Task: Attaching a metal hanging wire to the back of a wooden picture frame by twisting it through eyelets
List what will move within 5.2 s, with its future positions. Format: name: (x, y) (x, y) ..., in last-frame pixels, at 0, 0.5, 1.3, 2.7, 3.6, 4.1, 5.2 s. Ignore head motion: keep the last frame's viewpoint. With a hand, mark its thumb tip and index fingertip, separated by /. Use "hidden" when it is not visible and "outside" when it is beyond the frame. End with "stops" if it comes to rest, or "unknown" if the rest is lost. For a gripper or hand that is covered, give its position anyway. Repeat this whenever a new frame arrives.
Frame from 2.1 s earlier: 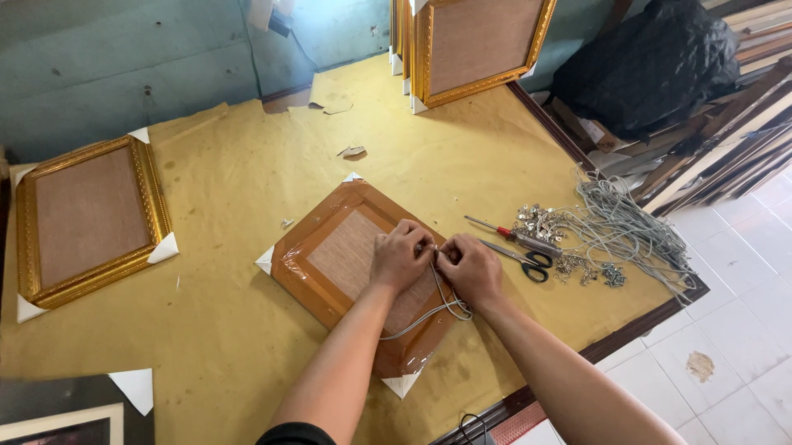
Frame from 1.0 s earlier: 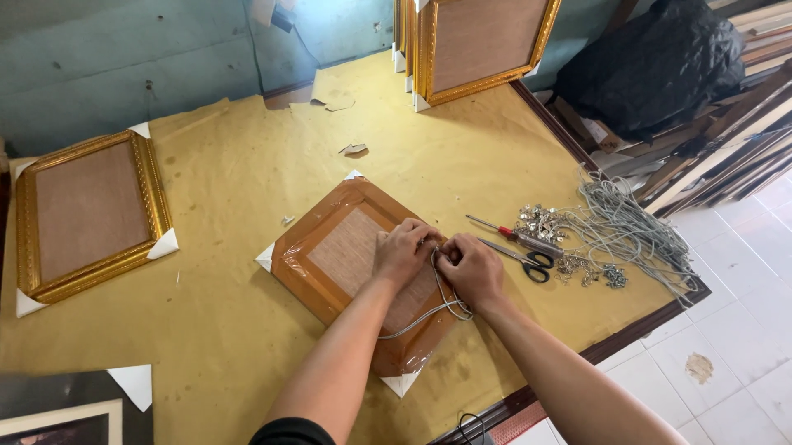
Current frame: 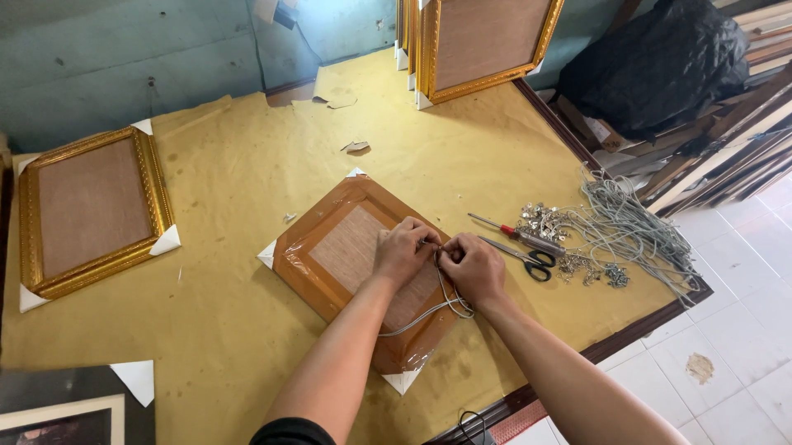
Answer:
brown-backed wooden picture frame: (370, 274) (370, 274) (370, 274) (377, 288) (393, 246) (400, 247) (409, 249)
gray hanging wire: (442, 293) (442, 293) (442, 289) (462, 296) (449, 244) (459, 286) (445, 297)
left hand: (436, 246)/(437, 243) (435, 242)/(428, 243) (422, 240)/(428, 236) (447, 248)/(430, 238) (475, 296)/(422, 256) (465, 311)/(451, 296) (456, 299)/(453, 293)
right hand: (441, 256)/(447, 252) (439, 257)/(445, 253) (444, 251)/(447, 243) (449, 253)/(439, 245) (520, 204)/(504, 208) (496, 239)/(484, 238) (459, 281)/(451, 285)

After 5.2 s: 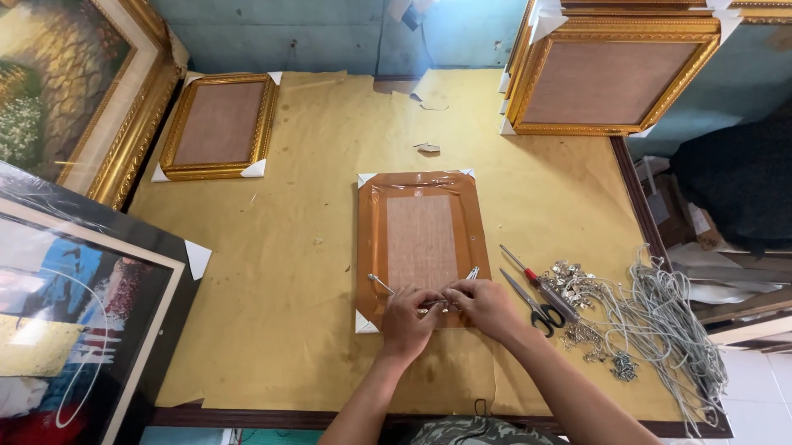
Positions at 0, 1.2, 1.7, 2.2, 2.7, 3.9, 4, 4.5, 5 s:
left hand: (443, 308)/(443, 302) (447, 309)/(445, 298) (450, 315)/(444, 289) (453, 315)/(448, 288) (456, 333)/(447, 280) (453, 328)/(435, 322) (453, 326)/(433, 322) (450, 322)/(441, 306) (447, 309)/(443, 297)
right hand: (449, 294)/(443, 294) (457, 301)/(460, 292) (487, 279)/(489, 264) (494, 306)/(480, 313) (486, 264)/(472, 270) (513, 238)/(506, 229) (513, 234)/(508, 226) (518, 249)/(507, 255) (470, 294)/(466, 278)

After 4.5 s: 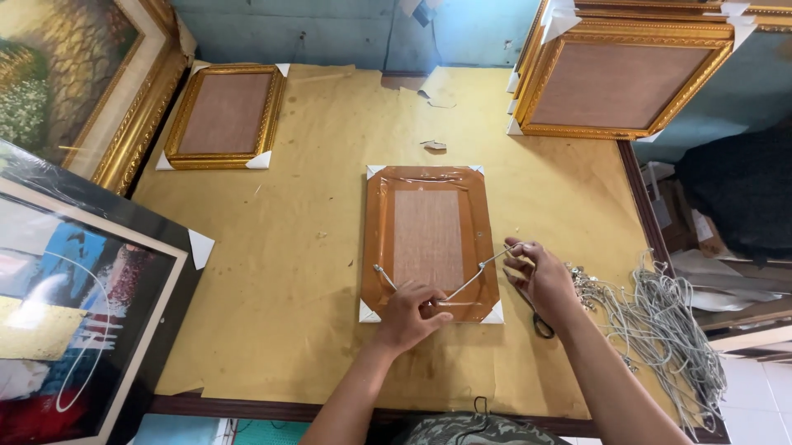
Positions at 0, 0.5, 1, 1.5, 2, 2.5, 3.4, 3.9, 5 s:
gray hanging wire: (443, 299) (438, 292) (438, 286) (439, 290) (438, 276) (442, 278) (444, 282) (443, 279) (437, 284)
left hand: (453, 317)/(444, 301) (450, 305)/(446, 293) (448, 290)/(451, 287) (454, 291)/(447, 279) (455, 274)/(448, 264) (453, 279)/(448, 265) (459, 284)/(461, 275) (454, 273)/(448, 263) (445, 287)/(450, 282)
right hand: (523, 247)/(511, 253) (473, 291)/(469, 275) (459, 294)/(454, 289) (469, 295)/(457, 272) (471, 304)/(461, 261) (458, 284)/(467, 257) (476, 282)/(469, 268) (468, 285)/(463, 273) (462, 286)/(458, 277)

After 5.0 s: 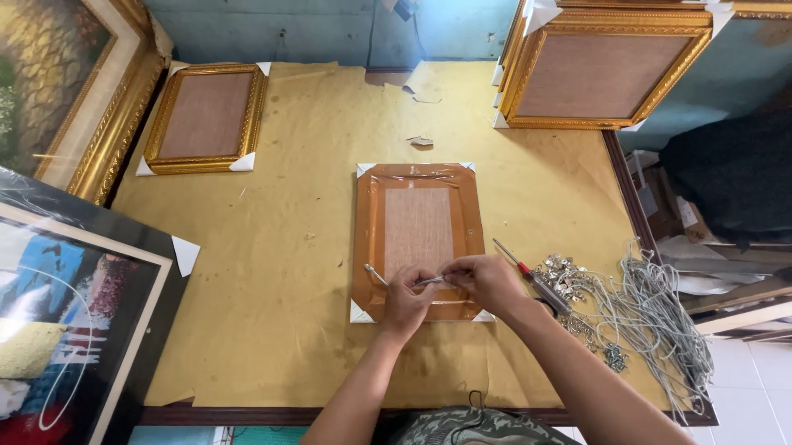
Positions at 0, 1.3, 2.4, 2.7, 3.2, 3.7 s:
left hand: (434, 284)/(439, 279) (449, 288)/(440, 269) (439, 268)/(425, 258) (444, 272)/(432, 259) (445, 276)/(433, 256) (448, 271)/(439, 261)
right hand: (452, 282)/(447, 274) (459, 287)/(446, 279) (456, 291)/(461, 253) (452, 279)/(455, 247) (452, 281)/(462, 274) (474, 281)/(489, 276)

